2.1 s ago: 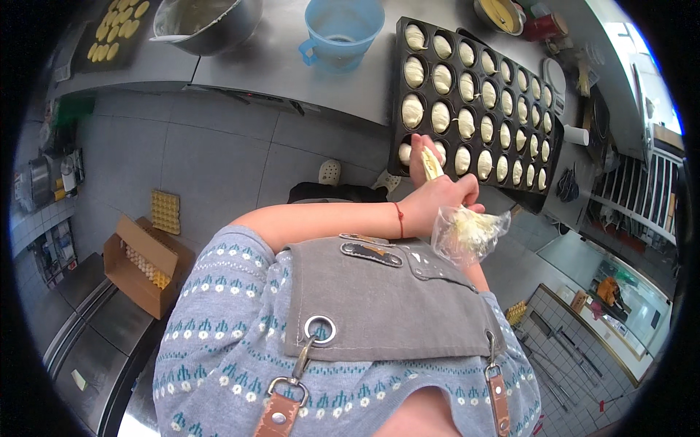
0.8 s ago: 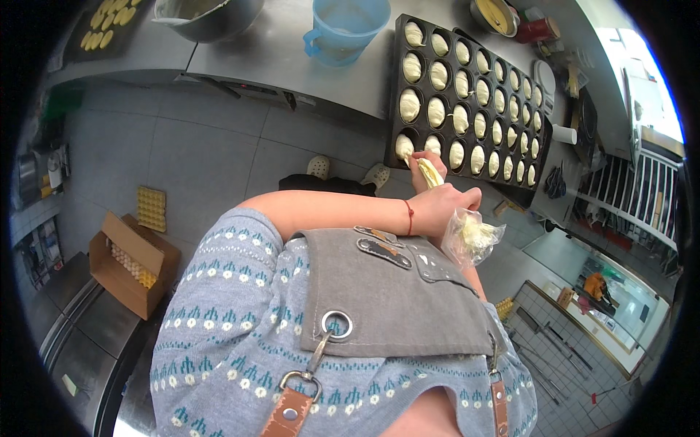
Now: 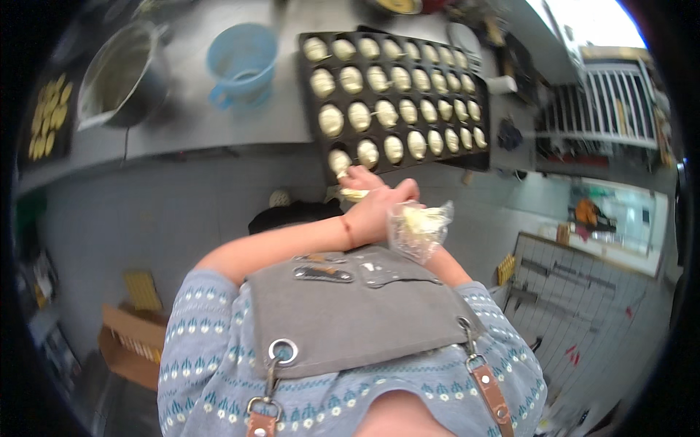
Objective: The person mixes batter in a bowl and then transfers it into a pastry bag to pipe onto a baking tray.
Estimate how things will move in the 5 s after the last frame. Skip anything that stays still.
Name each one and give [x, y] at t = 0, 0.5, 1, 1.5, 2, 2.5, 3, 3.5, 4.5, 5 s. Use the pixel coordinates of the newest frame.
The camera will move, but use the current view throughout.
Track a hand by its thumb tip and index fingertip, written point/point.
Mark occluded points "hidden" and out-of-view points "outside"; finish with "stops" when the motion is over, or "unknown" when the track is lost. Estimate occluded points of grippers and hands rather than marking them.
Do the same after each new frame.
clear plastic piping bag: [409, 222] [467, 242] [483, 142] outside [107, 18] outside [219, 17] [204, 17] [214, 12] [209, 1]
left hand: [418, 217]/[410, 202] [428, 223]/[414, 210] [452, 63]/[438, 74] outside [269, 73]/[259, 54] [212, 62]/[221, 47] [194, 65]/[206, 65] [201, 56]/[211, 58] [206, 49]/[217, 50] [218, 42]/[225, 44]
right hand: [345, 191]/[347, 182] [344, 198]/[348, 184] [384, 234]/[386, 234] [334, 245]/[335, 246] [284, 84]/[293, 77] [259, 57]/[247, 65] [302, 79]/[288, 76] [284, 64]/[266, 82] [294, 62]/[290, 63] [278, 49]/[280, 59]

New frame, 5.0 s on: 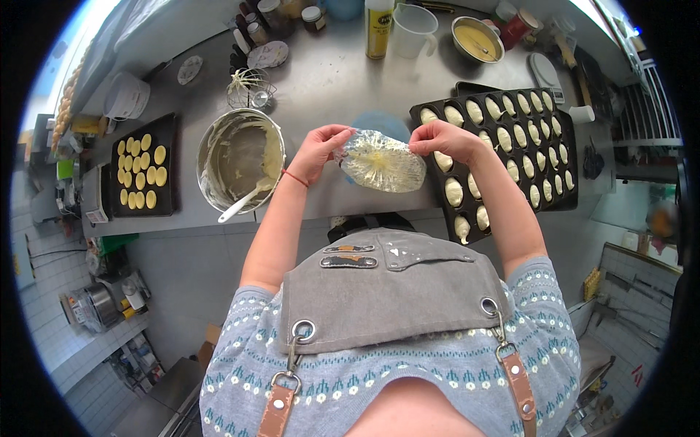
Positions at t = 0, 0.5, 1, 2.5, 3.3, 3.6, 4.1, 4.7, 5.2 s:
clear plastic piping bag: [382, 161] [382, 144] [378, 148] [376, 152] [376, 152] [376, 152] [376, 152] [384, 149] [388, 143]
white spatula: [242, 203] [242, 203] [242, 203] [242, 203] [250, 174] [259, 155] [402, 157] [405, 144] [481, 132]
translucent blue measuring jug: [377, 133] [377, 133] [377, 133] [377, 133] [377, 133] [377, 133] [377, 133] [387, 162] [391, 154]
left hand: [347, 134]/[352, 133] [351, 123]/[354, 123] [349, 132]/[359, 131] [275, 234]/[278, 228] [221, 191]/[216, 171] [218, 193]/[218, 179] [339, 181]/[349, 184] [349, 154]/[354, 160] [350, 140]/[362, 139]
right hand: [411, 146]/[412, 153] [411, 129]/[417, 128] [406, 127]/[400, 130] [384, 234]/[382, 224] [269, 161]/[270, 161] [317, 163]/[307, 153] [463, 195]/[449, 177] [447, 150]/[449, 149] [526, 142]/[528, 143]

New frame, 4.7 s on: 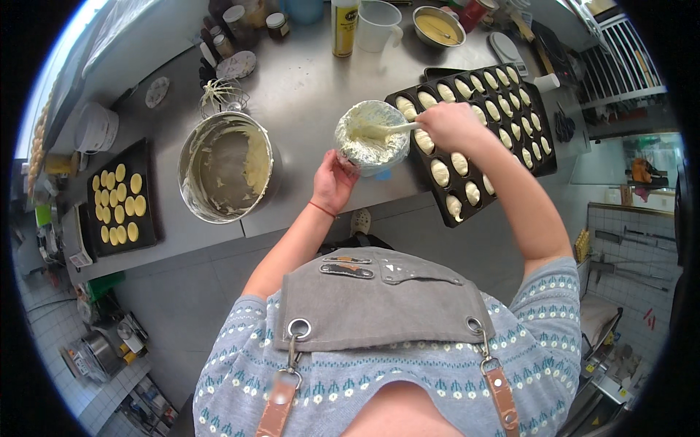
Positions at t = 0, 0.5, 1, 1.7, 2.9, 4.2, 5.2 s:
clear plastic piping bag: [372, 135] [374, 130] [376, 130] [376, 130] [376, 130] [376, 130] [386, 130]
white spatula: [389, 130] [462, 108] [389, 115] [289, 152] [288, 185] [415, 137] [456, 126]
large steel mixing bowl: [226, 167] [226, 167] [226, 167] [258, 178] [278, 175] [276, 136] [276, 136]
left hand: [333, 150]/[339, 154] [332, 136]/[344, 133] [283, 231]/[278, 233] [219, 187]/[209, 161] [235, 174]/[233, 146] [243, 182]/[238, 167] [342, 147]/[342, 149]
right hand: [431, 129]/[433, 129] [505, 110]/[507, 112] [468, 146]/[462, 132] [344, 160]/[330, 151] [316, 199]/[317, 189] [448, 168]/[449, 159] [502, 134]/[496, 134]

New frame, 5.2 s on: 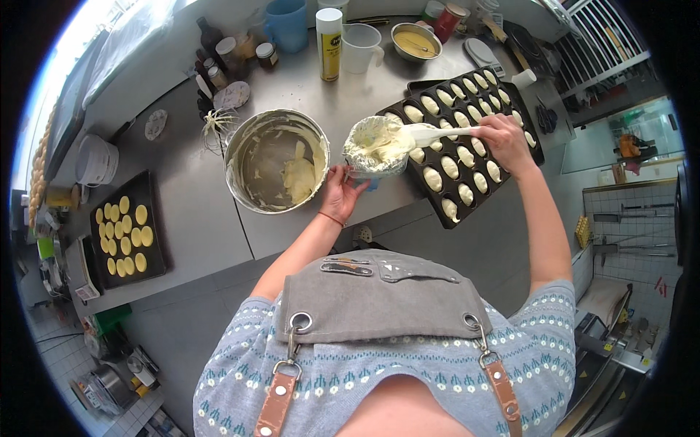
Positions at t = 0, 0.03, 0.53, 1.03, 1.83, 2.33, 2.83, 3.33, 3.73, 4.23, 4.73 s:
white spatula: [440, 132] [443, 131] [418, 137] [381, 108] [296, 154] [291, 219] [362, 154] [399, 147] [422, 153] [428, 123] [302, 112]
large steel mixing bowl: [277, 162] [277, 162] [277, 162] [277, 162] [282, 189] [285, 190] [272, 150] stops
left hand: [338, 166]/[339, 168] [338, 166]/[339, 168] [343, 165]/[346, 167] [309, 246]/[304, 240] [248, 186]/[251, 161] [253, 195]/[253, 171] [234, 175]/[218, 154] [344, 183]/[346, 178] [345, 157]/[354, 158] [346, 188]/[358, 193] [234, 166]/[224, 151]
right hand: [482, 133]/[476, 134] [486, 132]/[481, 133] [455, 134]/[459, 134] [442, 114]/[428, 101] [336, 161]/[325, 150] [314, 226]/[312, 221] [402, 187]/[401, 173] [440, 164]/[433, 157] [466, 167]/[458, 162] [476, 156]/[470, 140] [361, 103]/[344, 97]

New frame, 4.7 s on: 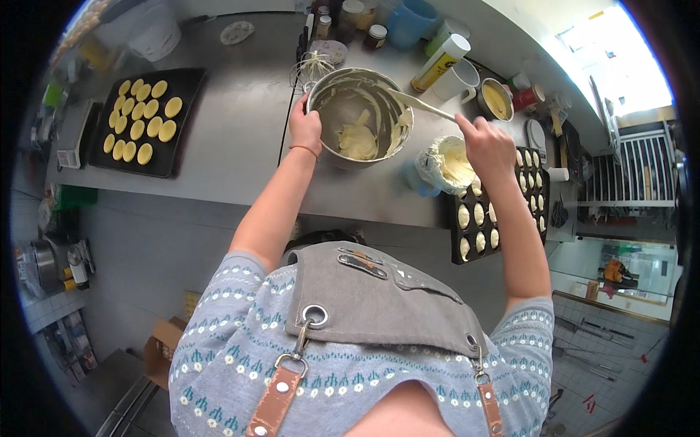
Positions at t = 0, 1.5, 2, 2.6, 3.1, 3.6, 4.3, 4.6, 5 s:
white spatula: [423, 106] [391, 137] [380, 180] [468, 184] [470, 191] [489, 177] [492, 175] [447, 155] [368, 117]
large steel mixing bowl: [359, 117] [360, 147] [356, 138] [346, 120] [346, 120] [346, 120] [346, 120] [340, 120] [349, 151]
left hand: [316, 111]/[312, 92] [340, 129]/[356, 110] [319, 124]/[327, 100] [342, 141]/[351, 117] [415, 158]/[424, 163] [417, 158]/[423, 163] [323, 206]/[314, 199] [290, 118]/[286, 101] [316, 125]/[328, 105]
right hand: [473, 130]/[463, 118] [421, 158]/[414, 149] [404, 214]/[399, 209] [488, 221]/[486, 209] [496, 222]/[492, 214] [499, 213]/[498, 204] [504, 219]/[510, 211] [481, 202]/[484, 188] [399, 140]/[397, 130]

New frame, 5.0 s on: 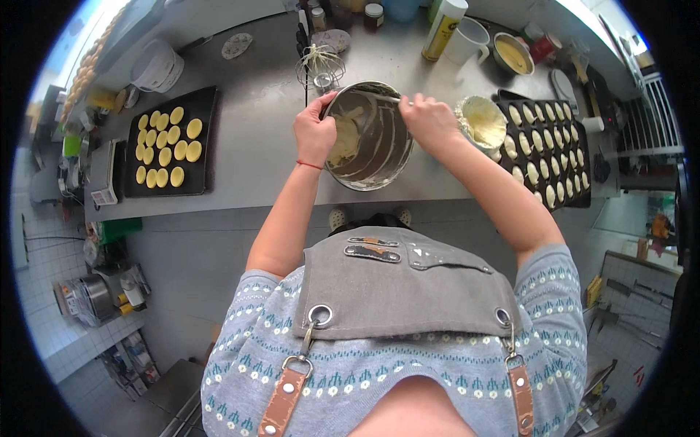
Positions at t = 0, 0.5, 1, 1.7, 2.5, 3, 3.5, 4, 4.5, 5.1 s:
white spatula: [378, 97] [354, 154] [375, 139] [524, 82] [507, 138] [511, 145] [524, 154] [529, 152] [570, 159] [474, 79]
large steel mixing bowl: [364, 135] [368, 145] [368, 124] [403, 107] [386, 108] stops
translucent blue measuring jug: [470, 129] [470, 129] [470, 129] [470, 129] [470, 129] [471, 139] stops
left hand: [328, 117]/[335, 95] [331, 140]/[340, 117] [317, 126]/[311, 97] [362, 119]/[348, 93] [415, 154]/[423, 134] [436, 128]/[449, 135] [444, 133]/[449, 139] [446, 137]/[453, 139] [445, 150]/[452, 158] [344, 110]/[339, 91]
right hand: [415, 114]/[411, 105] [376, 163]/[372, 156] [403, 164]/[400, 157] [553, 136]/[547, 123] [532, 169]/[530, 163] [539, 169]/[531, 160] [556, 176]/[550, 170] [558, 175]/[555, 168] [587, 186]/[583, 185] [520, 102]/[511, 87]

